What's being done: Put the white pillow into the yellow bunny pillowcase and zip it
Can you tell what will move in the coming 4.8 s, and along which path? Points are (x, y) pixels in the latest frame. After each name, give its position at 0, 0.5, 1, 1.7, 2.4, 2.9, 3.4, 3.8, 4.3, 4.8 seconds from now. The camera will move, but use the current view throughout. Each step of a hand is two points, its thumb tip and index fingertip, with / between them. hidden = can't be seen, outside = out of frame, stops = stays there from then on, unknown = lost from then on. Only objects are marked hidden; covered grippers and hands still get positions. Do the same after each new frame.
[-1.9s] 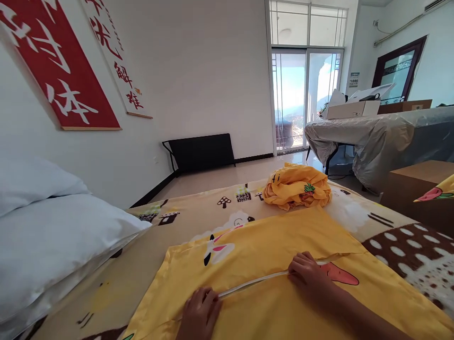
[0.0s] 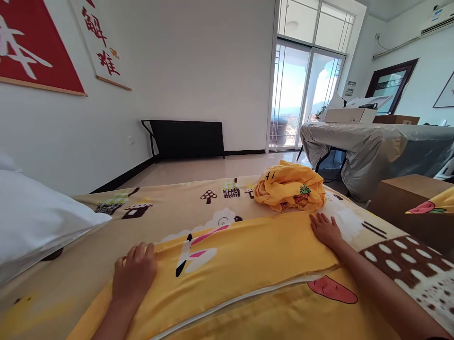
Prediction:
yellow bunny pillowcase: (259, 288) (253, 288) (252, 282) (254, 277) (249, 283) (246, 282) (247, 280) stops
left hand: (154, 253)/(156, 248) (232, 243)/(233, 232) unknown
right hand: (314, 223)/(312, 215) (246, 245)/(243, 233) (315, 229)/(311, 221) (276, 217)/(273, 218) (275, 216)/(274, 218) (273, 216)/(274, 218) (275, 211)/(275, 214) stops

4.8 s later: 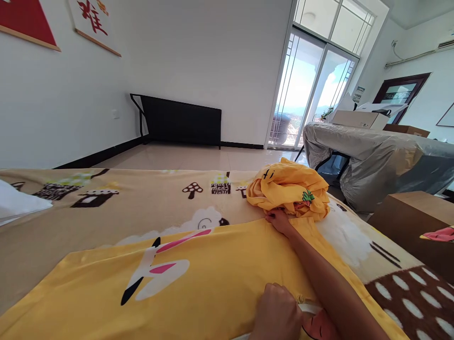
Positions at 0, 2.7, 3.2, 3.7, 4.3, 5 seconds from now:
yellow bunny pillowcase: (227, 297) outside stops
right hand: (266, 218)/(266, 220) outside outside outside (211, 274)/(214, 250) (277, 297)/(274, 264)

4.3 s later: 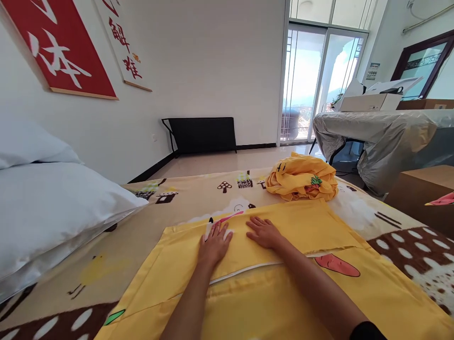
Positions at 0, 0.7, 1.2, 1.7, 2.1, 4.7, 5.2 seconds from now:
white pillow with dark label: (31, 146) (31, 146) (31, 146) (31, 146) (31, 146) outside (106, 226)
left hand: (229, 232)/(225, 223) (233, 251)/(231, 234) unknown
right hand: (248, 232)/(248, 221) (292, 240)/(289, 225) (341, 268)/(332, 246) (371, 309)/(357, 271) outside/(314, 311) unknown

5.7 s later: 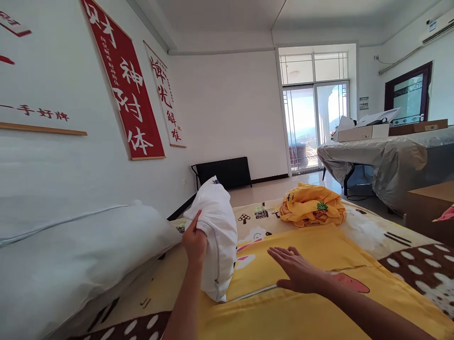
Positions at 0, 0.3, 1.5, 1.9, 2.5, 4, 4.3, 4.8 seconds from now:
white pillow with dark label: (215, 231) (211, 234) (323, 195) (295, 210) (313, 224) (340, 231) (331, 229) (358, 192)
left hand: (201, 223)/(199, 212) (200, 243)/(202, 237) (235, 253)/(250, 250) (216, 245)/(218, 238) (266, 255)/(264, 242) (259, 261)/(260, 257) (253, 263)/(255, 262) (243, 254)/(246, 257)
right hand: (280, 287)/(267, 252) (209, 264)/(228, 230) unknown

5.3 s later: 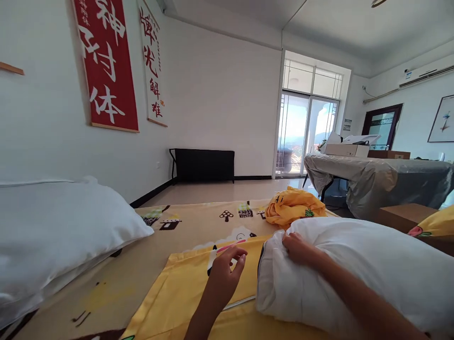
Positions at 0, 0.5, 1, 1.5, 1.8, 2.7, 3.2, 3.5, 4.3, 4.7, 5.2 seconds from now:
white pillow with dark label: (371, 239) (375, 276) (386, 264) (366, 268) (364, 264) (358, 257) (366, 255) (365, 256) (361, 258) (365, 259) (358, 260)
left hand: (245, 253)/(248, 256) (282, 293)/(274, 264) (304, 265)/(313, 265) (282, 257)/(279, 261) (270, 248)/(266, 251) (284, 255)/(279, 245) (293, 270)/(280, 285) (282, 265)/(272, 278) (273, 261)/(260, 234) (297, 276)/(293, 254) (272, 251)/(270, 261)

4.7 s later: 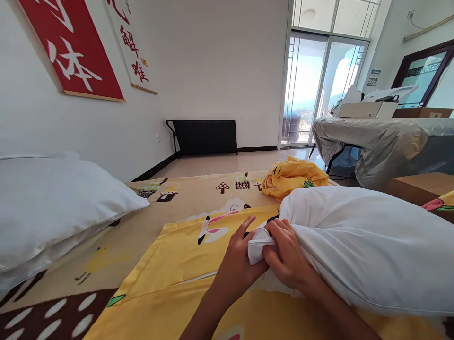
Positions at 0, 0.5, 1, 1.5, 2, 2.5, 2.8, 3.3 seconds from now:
yellow bunny pillowcase: (245, 307) (245, 307) (245, 307) (245, 307) (245, 307) (258, 294) (265, 295) (258, 298)
white pillow with dark label: (355, 247) (346, 247) (342, 239) (349, 241) (351, 232) (349, 233) stops
left hand: (271, 259)/(271, 235) (249, 231)/(248, 238) (243, 225)/(243, 232) (263, 241)/(262, 251) (233, 256)/(238, 260) (257, 280)/(259, 281) (257, 294)/(260, 308) (245, 267)/(259, 254)
right hand: (267, 250)/(268, 250) (263, 264)/(252, 230) (268, 225)/(262, 207) (269, 239)/(262, 229) (306, 210)/(308, 218) (314, 211)/(320, 220) (312, 211)/(316, 219) (315, 212)/(320, 221)

